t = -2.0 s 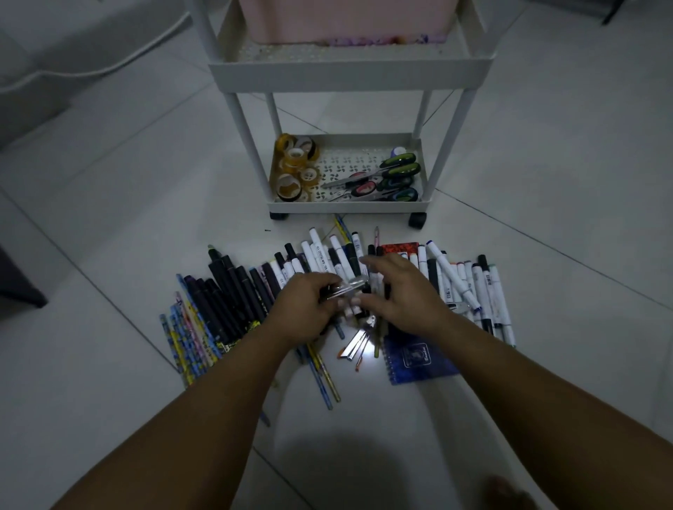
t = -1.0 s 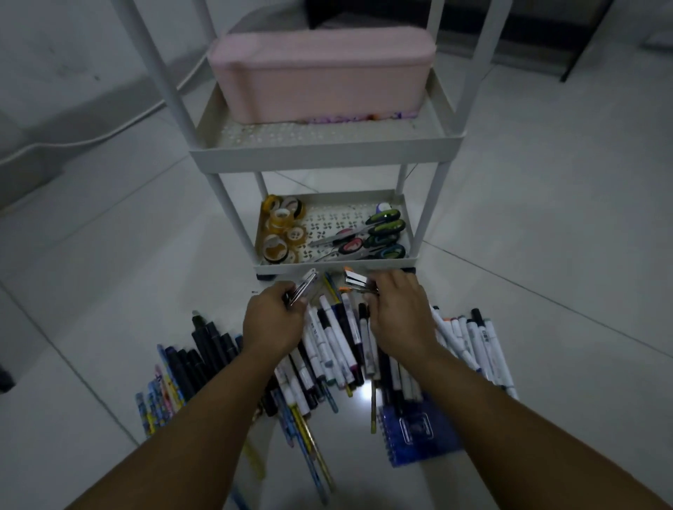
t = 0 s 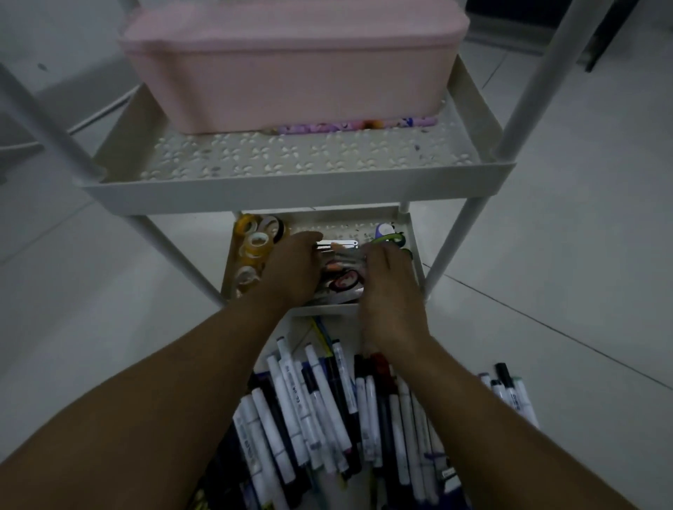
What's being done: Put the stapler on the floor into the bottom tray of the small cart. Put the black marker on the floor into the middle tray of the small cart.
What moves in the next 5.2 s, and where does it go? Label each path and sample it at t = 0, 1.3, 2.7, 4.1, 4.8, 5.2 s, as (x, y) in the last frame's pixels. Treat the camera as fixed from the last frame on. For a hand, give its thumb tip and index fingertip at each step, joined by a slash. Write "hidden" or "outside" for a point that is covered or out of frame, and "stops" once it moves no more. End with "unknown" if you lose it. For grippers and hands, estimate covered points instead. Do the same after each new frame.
bunch of black markers: (135, 449) (135, 449) (150, 463) (137, 457) (148, 452) (163, 441)
bunch of black markers: (163, 432) (163, 432) (161, 453) (171, 430) (165, 432) (193, 428)
left hand: (321, 253)/(318, 233) (256, 346)/(265, 328) outside/(105, 509) (136, 471)/(125, 480) (141, 471)/(127, 479) (167, 470)/(146, 492)
right hand: (375, 286)/(365, 249) (326, 306)/(320, 279) outside/(175, 485) (179, 436)/(195, 431) (159, 456)/(180, 444) (171, 453)/(192, 435)

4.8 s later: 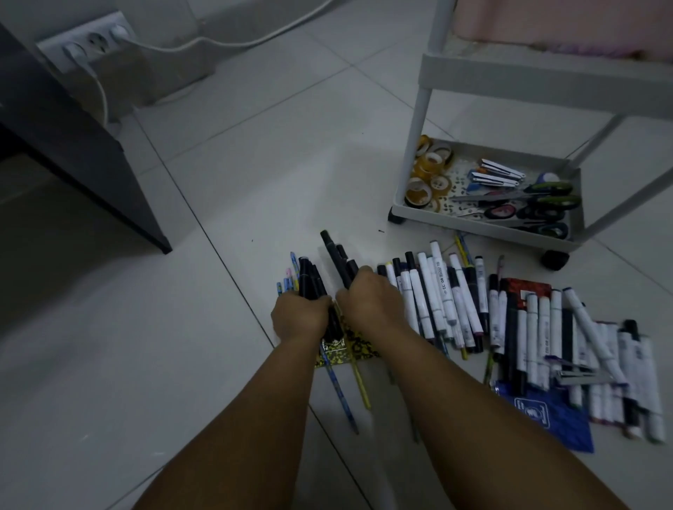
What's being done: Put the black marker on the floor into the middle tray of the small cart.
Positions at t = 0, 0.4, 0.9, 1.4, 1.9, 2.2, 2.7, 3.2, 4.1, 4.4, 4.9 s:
bunch of black markers: (314, 292) (329, 289) (348, 281) (354, 271) (378, 268) (420, 218) hidden hidden hidden hidden hidden
bunch of black markers: (347, 276) (375, 277) (406, 284) (421, 285) (449, 275) (499, 244) hidden hidden outside outside outside
left hand: (328, 294)/(313, 298) (343, 301)/(329, 308) (360, 288)/(344, 285) (377, 275)/(366, 271) (405, 273)/(398, 272) (451, 229)/(439, 225) unknown
right hand: (347, 287)/(357, 286) (365, 283)/(373, 280) (395, 303)/(395, 285) (391, 292)/(402, 280) (428, 274)/(430, 265) (472, 245)/(474, 233) unknown

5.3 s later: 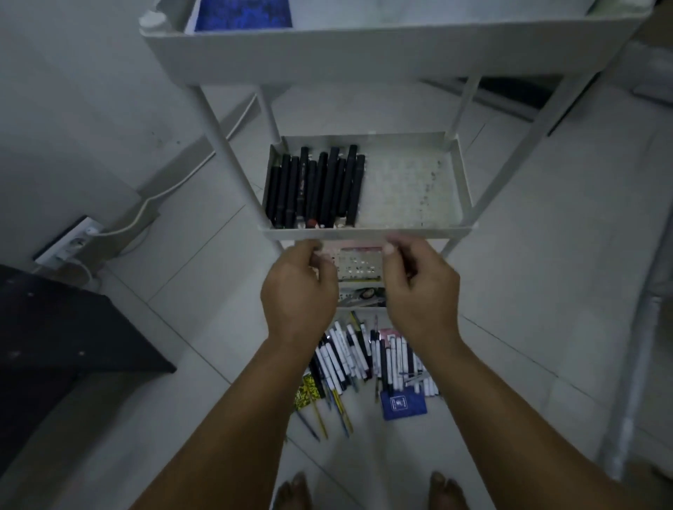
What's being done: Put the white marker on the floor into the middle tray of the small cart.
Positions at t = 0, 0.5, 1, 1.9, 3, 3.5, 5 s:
bunch of white markers: (329, 364) (329, 364) (325, 361) (322, 367) (332, 368) (333, 365) (349, 339)
bunch of white markers: (352, 352) (352, 352) (346, 348) (345, 347) (352, 349) (364, 348) (404, 316)
left hand: (319, 255)/(320, 241) (323, 367)/(325, 361) (335, 361)/(324, 359) (328, 366)/(320, 373) (342, 363)/(328, 368) (345, 367)/(330, 362) (360, 322)/(369, 315)
right hand: (392, 246)/(386, 236) (374, 367)/(370, 361) (342, 359)/(356, 348) (340, 363)/(349, 354) (347, 363)/(354, 358) (357, 363)/(358, 358) (400, 351)/(394, 340)

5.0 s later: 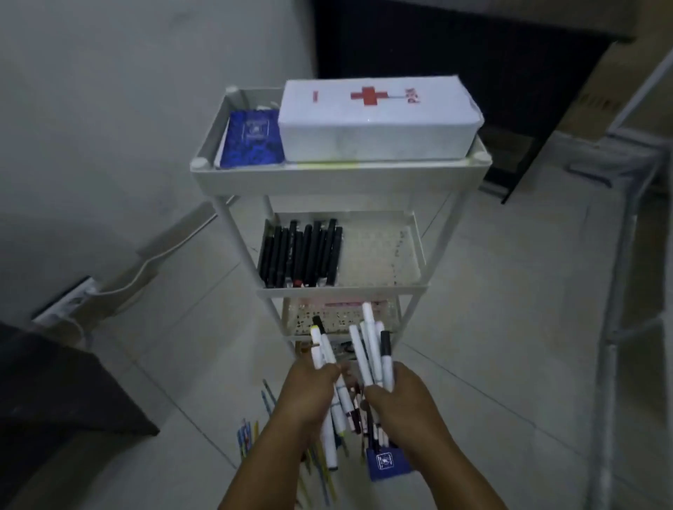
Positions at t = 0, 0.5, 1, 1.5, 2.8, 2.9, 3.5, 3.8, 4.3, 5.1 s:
bunch of white markers: (329, 384) (340, 273) (355, 256) (360, 249) (361, 249) (361, 249) (361, 249) (361, 249) hidden hidden
bunch of white markers: (374, 363) (387, 238) (386, 243) (390, 244) (392, 251) (392, 251) (392, 251) (392, 251) hidden hidden
yellow pencil: hidden hidden hidden (416, 277) (418, 268) (421, 278) (357, 344) (342, 329) (342, 322) hidden
left hand: (337, 368)/(345, 361) (349, 257)/(351, 258) (363, 245)/(363, 249) (350, 247)/(344, 239) (379, 272)/(369, 262) (371, 268)/(366, 260) (315, 338)/(315, 326) (327, 342)/(327, 332) (330, 345)/(328, 335) (313, 431)/(312, 424)
right hand: (370, 392)/(365, 383) (383, 252)/(392, 242) (383, 267)/(405, 234) (385, 292)/(384, 257) (423, 292)/(424, 298) (424, 305)/(427, 310) (388, 362)/(378, 349) (368, 335)/(357, 328) (363, 322)/(360, 320) (356, 420)/(354, 415)

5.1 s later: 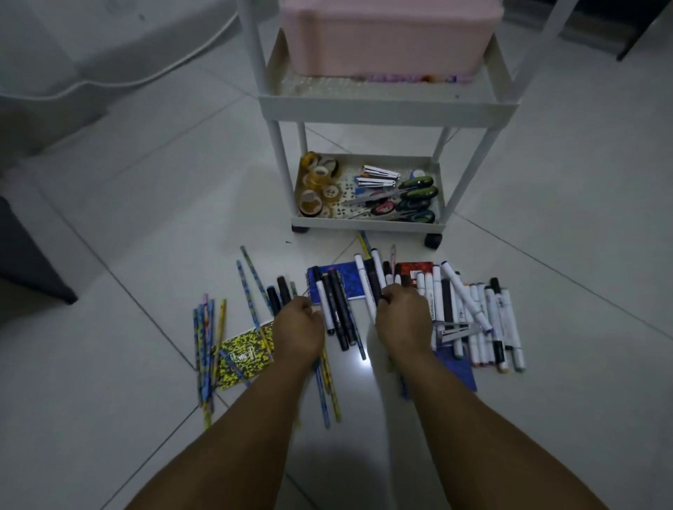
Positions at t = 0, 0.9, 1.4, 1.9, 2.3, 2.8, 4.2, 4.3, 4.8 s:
bunch of white markers with black caps: (324, 302) (344, 270) (366, 278) (372, 279) (370, 269) (387, 277) (365, 267) (362, 256) (421, 61)
bunch of white markers with black caps: (426, 297) (426, 297) (422, 291) (442, 301) (444, 303) (434, 303) (419, 277) (418, 266) (561, 55)
left hand: (312, 309)/(311, 302) (348, 280)/(350, 283) (377, 292)/(363, 294) (377, 292)/(364, 297) (373, 275)/(361, 277) (405, 292)/(381, 288) (369, 283)/(366, 292) (369, 276)/(369, 286) (451, 112)/(454, 132)
right hand: (387, 302)/(381, 297) (402, 293)/(410, 286) (406, 287)/(410, 288) (463, 297)/(465, 293) (471, 303)/(475, 291) (432, 310)/(444, 299) (416, 298)/(423, 292) (417, 290)/(422, 285) (521, 135)/(541, 142)

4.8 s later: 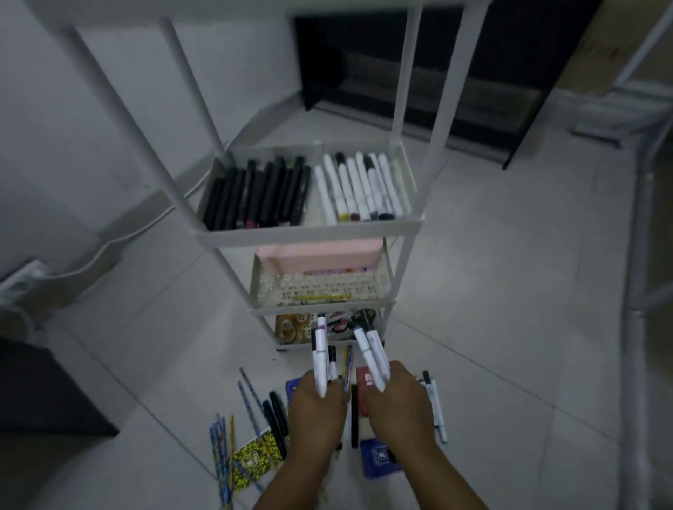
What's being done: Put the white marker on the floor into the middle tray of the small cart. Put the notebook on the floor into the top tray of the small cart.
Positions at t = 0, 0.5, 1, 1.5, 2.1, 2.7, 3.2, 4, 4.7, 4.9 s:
bunch of white markers with black caps: (322, 360) (296, 176) (316, 157) (326, 163) (332, 171) (331, 183) (328, 182) hidden hidden hidden
bunch of white markers with black caps: (373, 360) (358, 168) (359, 157) (365, 164) (369, 168) (368, 166) (372, 176) hidden hidden hidden
left hand: (337, 378)/(338, 390) (317, 200)/(319, 203) (329, 174)/(331, 180) (322, 176)/(329, 183) (334, 176)/(330, 164) (328, 198)/(321, 190) (304, 219)/(307, 208) (381, 415)/(386, 414) (411, 438)/(401, 427) (408, 445)/(398, 432)
right hand: (368, 382)/(376, 386) (346, 201)/(356, 201) (349, 156)/(365, 152) (365, 182)/(384, 166) (369, 229)/(372, 210) (357, 209)/(372, 203) (398, 281)/(400, 268) (431, 428)/(431, 418) (426, 415)/(440, 406) (429, 417)/(442, 406)

